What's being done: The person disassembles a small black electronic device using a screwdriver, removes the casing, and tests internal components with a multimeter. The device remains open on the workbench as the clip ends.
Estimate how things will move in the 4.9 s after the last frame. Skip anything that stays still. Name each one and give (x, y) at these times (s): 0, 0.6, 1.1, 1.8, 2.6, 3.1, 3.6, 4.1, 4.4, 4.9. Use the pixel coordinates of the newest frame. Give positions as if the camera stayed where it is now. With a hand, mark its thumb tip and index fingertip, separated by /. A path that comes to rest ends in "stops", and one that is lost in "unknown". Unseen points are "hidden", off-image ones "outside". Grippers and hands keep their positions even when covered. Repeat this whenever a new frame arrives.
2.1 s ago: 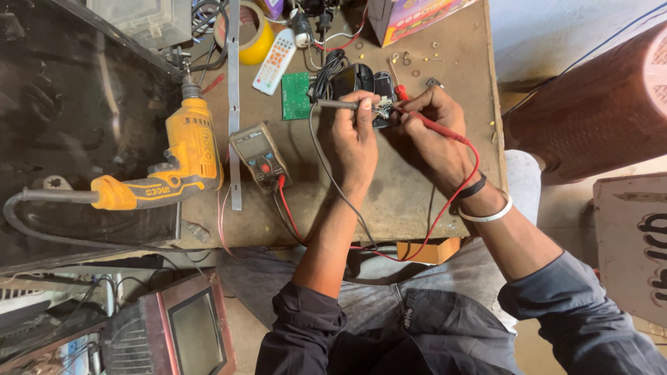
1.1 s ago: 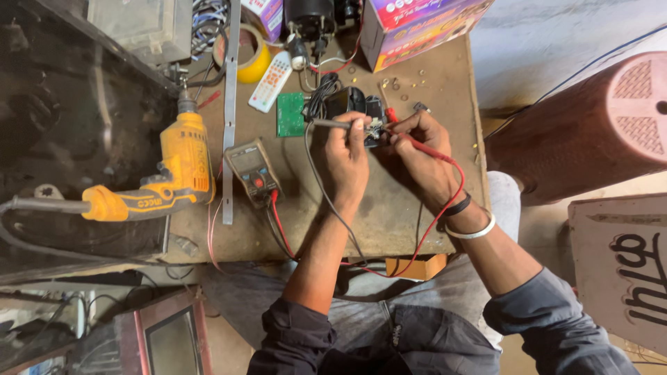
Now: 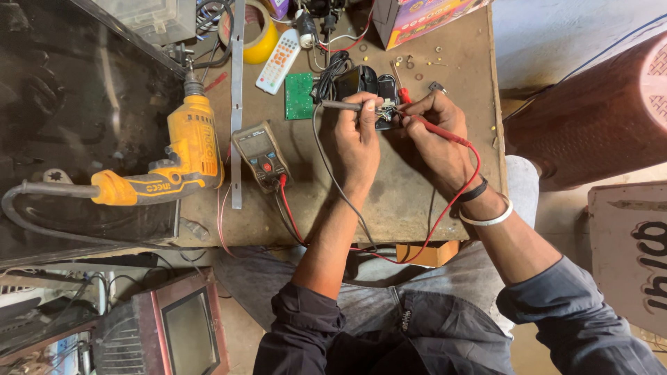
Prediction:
right hand: (411, 119)/(411, 116) (409, 119)/(410, 117) (413, 119)/(413, 115) (411, 118)/(413, 115) (400, 131)/(402, 124) (402, 126)/(402, 119) (406, 126)/(406, 119) (397, 125)/(396, 118) (407, 117)/(406, 115) (415, 114)/(413, 113)

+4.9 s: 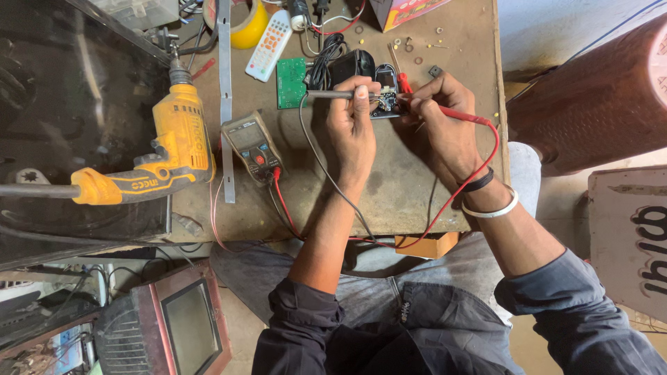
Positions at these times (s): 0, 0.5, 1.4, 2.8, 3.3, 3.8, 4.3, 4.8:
red multimeter probe: (454, 114) (452, 115) (450, 115) (448, 115) (445, 116) (444, 115) (443, 120) (434, 123)
right hand: (420, 102)/(418, 102) (415, 99)/(417, 103) (415, 101)/(416, 102) (413, 100)/(413, 101) (411, 102)/(411, 100) (409, 100)/(412, 98) (407, 108)/(407, 103) (402, 121)/(401, 117)

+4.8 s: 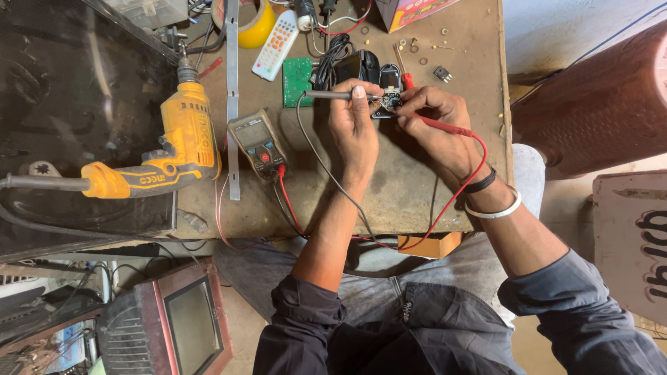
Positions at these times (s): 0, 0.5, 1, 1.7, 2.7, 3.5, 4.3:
left hand: (357, 89)/(367, 88) (358, 90)/(368, 88) (360, 90)/(370, 88) (366, 90)/(373, 85) (364, 90)/(369, 80) (371, 92)/(374, 77) (371, 100)/(370, 83)
right hand: (406, 122)/(404, 118) (402, 109)/(404, 102) (403, 110)/(403, 104) (401, 113)/(403, 106) (405, 113)/(403, 106) (409, 119)/(409, 107) (410, 126)/(410, 114)

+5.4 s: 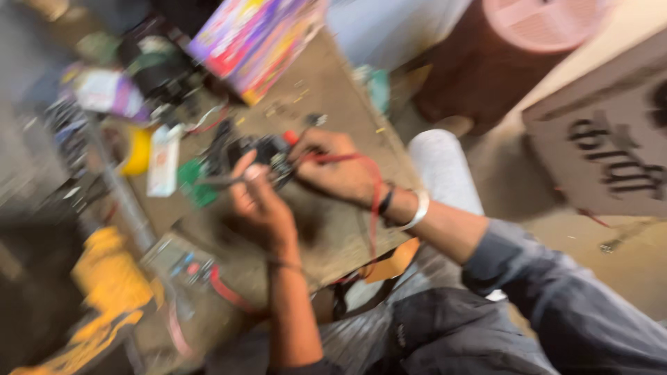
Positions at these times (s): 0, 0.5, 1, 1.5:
grey-black multimeter probe: (226, 180) (227, 183) (225, 185) (214, 189)
left hand: (250, 169)/(250, 154) (247, 170)/(248, 153) (243, 171)/(245, 150) (228, 176)/(231, 146)

